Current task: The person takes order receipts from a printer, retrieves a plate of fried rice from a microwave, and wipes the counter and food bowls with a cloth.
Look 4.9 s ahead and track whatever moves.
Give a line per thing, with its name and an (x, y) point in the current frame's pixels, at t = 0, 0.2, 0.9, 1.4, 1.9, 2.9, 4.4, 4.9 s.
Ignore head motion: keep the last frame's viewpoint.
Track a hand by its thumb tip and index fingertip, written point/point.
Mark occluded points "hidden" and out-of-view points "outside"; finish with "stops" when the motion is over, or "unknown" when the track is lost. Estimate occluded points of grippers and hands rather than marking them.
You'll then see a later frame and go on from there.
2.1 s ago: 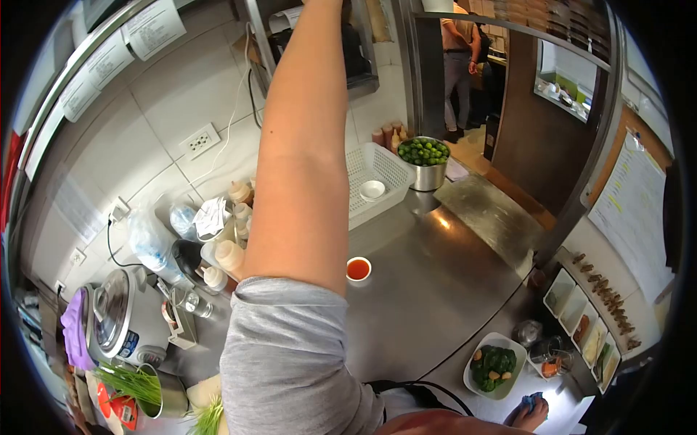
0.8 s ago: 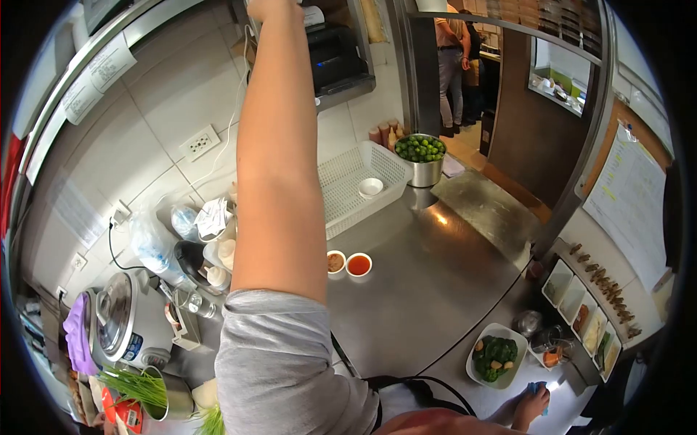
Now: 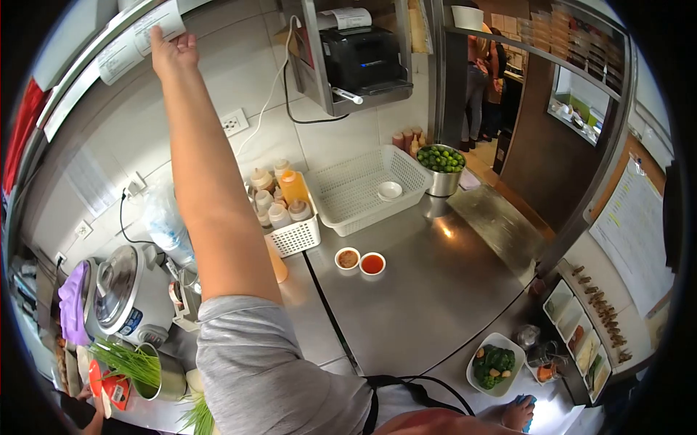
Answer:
white order receipt: (159, 26) (208, 11) hidden hidden hidden outside outside hidden
white order receipt: (118, 59) (118, 59) (118, 56) (167, 21) outside outside outside hidden
white printed order receipt: (346, 18) (346, 18) (346, 18) (346, 18) (346, 56) (344, 213) (432, 304) (459, 365)
white printed order receipt: hidden hidden hidden hidden hidden (433, 194) (396, 267) (452, 333)
left hand: (159, 23)/(173, 28) (220, 4)/(222, 9) (148, 35)/(152, 40) outside (345, 17)/(330, 19) (412, 247)/(414, 242) (171, 17)/(169, 31) (337, 221)/(381, 146)
right hand: (516, 401)/(525, 398) (517, 402)/(522, 402) (515, 402)/(520, 402) (513, 407)/(529, 398) (515, 398)/(531, 389) (497, 251)/(483, 232) (449, 321)/(452, 322) (466, 381)/(467, 376)

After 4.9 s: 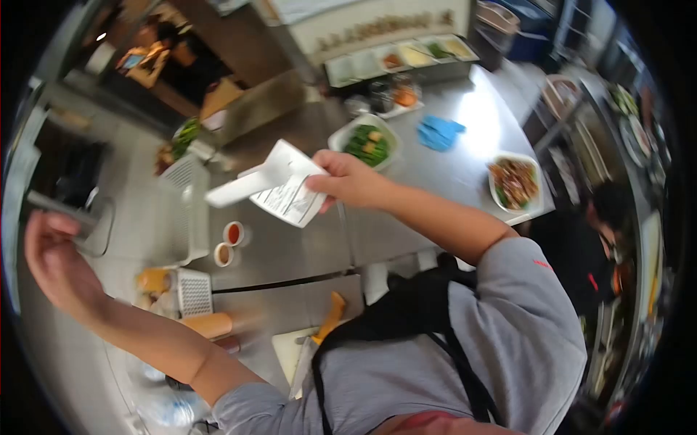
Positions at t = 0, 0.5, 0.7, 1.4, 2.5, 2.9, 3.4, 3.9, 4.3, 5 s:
white printed order receipt: (290, 187) (554, 175) (608, 199) hidden hidden hidden hidden hidden hidden hidden
white printed order receipt: (237, 189) (542, 154) (601, 159) hidden hidden hidden hidden hidden hidden hidden
right hand: (307, 183)/(308, 181) (564, 186)/(559, 176) (615, 209)/(611, 199) unknown

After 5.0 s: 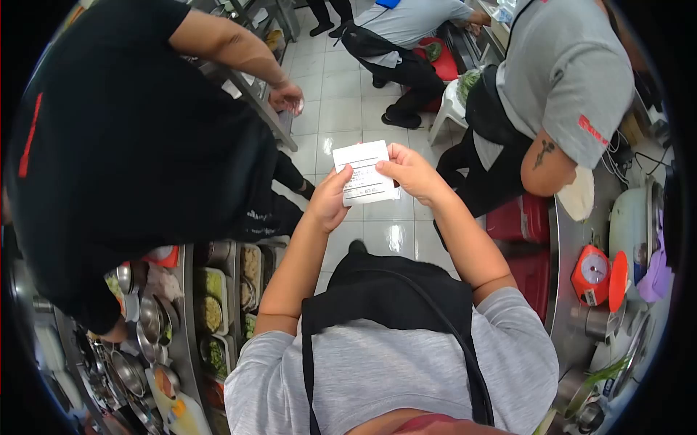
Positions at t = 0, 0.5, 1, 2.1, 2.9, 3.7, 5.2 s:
white printed order receipt: (364, 173) (323, 35) outside outside hidden hidden hidden
left hand: (343, 163)/(359, 155) (293, 36)/(289, 32) outside outside outside outside (525, 8)/(531, 11)
right hand: (376, 164)/(371, 157) (338, 37)/(331, 30) outside outside outside outside (469, 17)/(479, 21)

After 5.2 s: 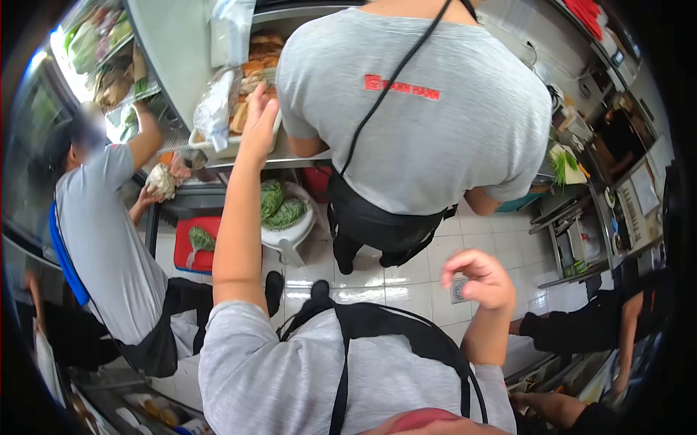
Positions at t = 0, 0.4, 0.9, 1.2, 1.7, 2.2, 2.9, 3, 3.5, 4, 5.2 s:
black microwave door: outside outside outside outside outside outside (202, 3) (204, 6) (205, 4) (217, 2) outside
white bowl of fried rice: hidden hidden hidden hidden hidden outside outside outside outside outside (353, 36)
left hand: (273, 99)/(265, 87) (276, 91)/(277, 77) (284, 16)/(293, 12) outside outside outside outside outside outside outside outside
right hand: (464, 289)/(451, 267) (313, 214)/(301, 203) (263, 124)/(258, 116) (285, 108)/(282, 105) (316, 106)/(314, 104) (312, 71)/(310, 72) outside outside outside outside (363, 107)/(380, 101)

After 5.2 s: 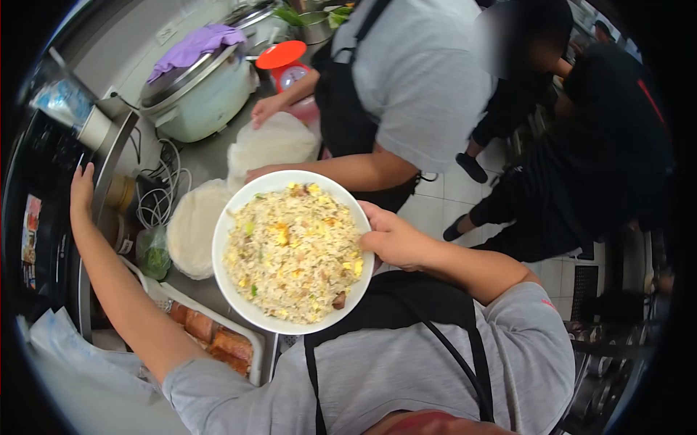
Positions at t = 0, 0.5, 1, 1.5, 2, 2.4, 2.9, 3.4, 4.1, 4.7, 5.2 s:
white bowl of fried rice: (293, 251) (520, 252) (568, 165) (499, 77) (460, 42) (434, 9) outside outside outside outside outside
left hand: (88, 165)/(80, 162) (331, 244)/(357, 204) (534, 161)/(528, 153) (477, 77)/(470, 82) (446, 50)/(439, 60) (418, 15)/(415, 24) outside outside outside outside outside
right hand: (367, 248)/(345, 213) (510, 239)/(490, 205) (574, 152)/(557, 146) (511, 67)/(497, 68) (461, 36)/(452, 42) (431, 4)/(424, 11) outside outside outside outside outside

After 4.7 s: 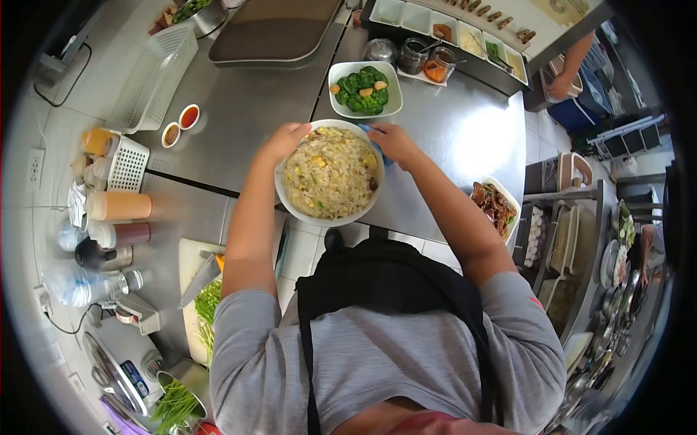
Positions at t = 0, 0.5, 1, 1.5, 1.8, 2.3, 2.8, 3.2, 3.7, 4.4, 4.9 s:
blue cloth: (376, 141) (348, 188) (317, 162) (535, 179) (502, 241) (506, 140) (492, 126) stops
white bowl of fried rice: (329, 173) (299, 155) (260, 113) (251, 86) (258, 88) stops
square white bowl of stir-fried meat: (494, 209) (494, 209) (494, 209) (494, 209) (494, 209) (441, 173) (443, 178) (442, 180) (440, 184) (438, 181) (424, 164)
small metal tongs: hidden hidden hidden hidden hidden hidden hidden (519, 75) (476, 145) (502, 166) (518, 59)
left hand: (310, 124)/(312, 133) (247, 157)/(256, 159) (245, 145)/(254, 145) (251, 112)/(263, 119) (392, 164)/(397, 169) (428, 168)/(432, 153) (426, 168)/(420, 149) (425, 163)/(420, 144) (421, 159)/(418, 140) (421, 155)/(418, 136) (416, 124)/(409, 110)
right hand: (371, 134)/(369, 131) (346, 164)/(339, 163) (318, 141)/(311, 145) (548, 178)/(547, 171) (514, 228)/(509, 224) (516, 128)/(514, 124) (512, 64)/(509, 64) (521, 91)/(523, 85) (497, 153)/(493, 148) (519, 178)/(516, 171) (520, 73)/(520, 72)

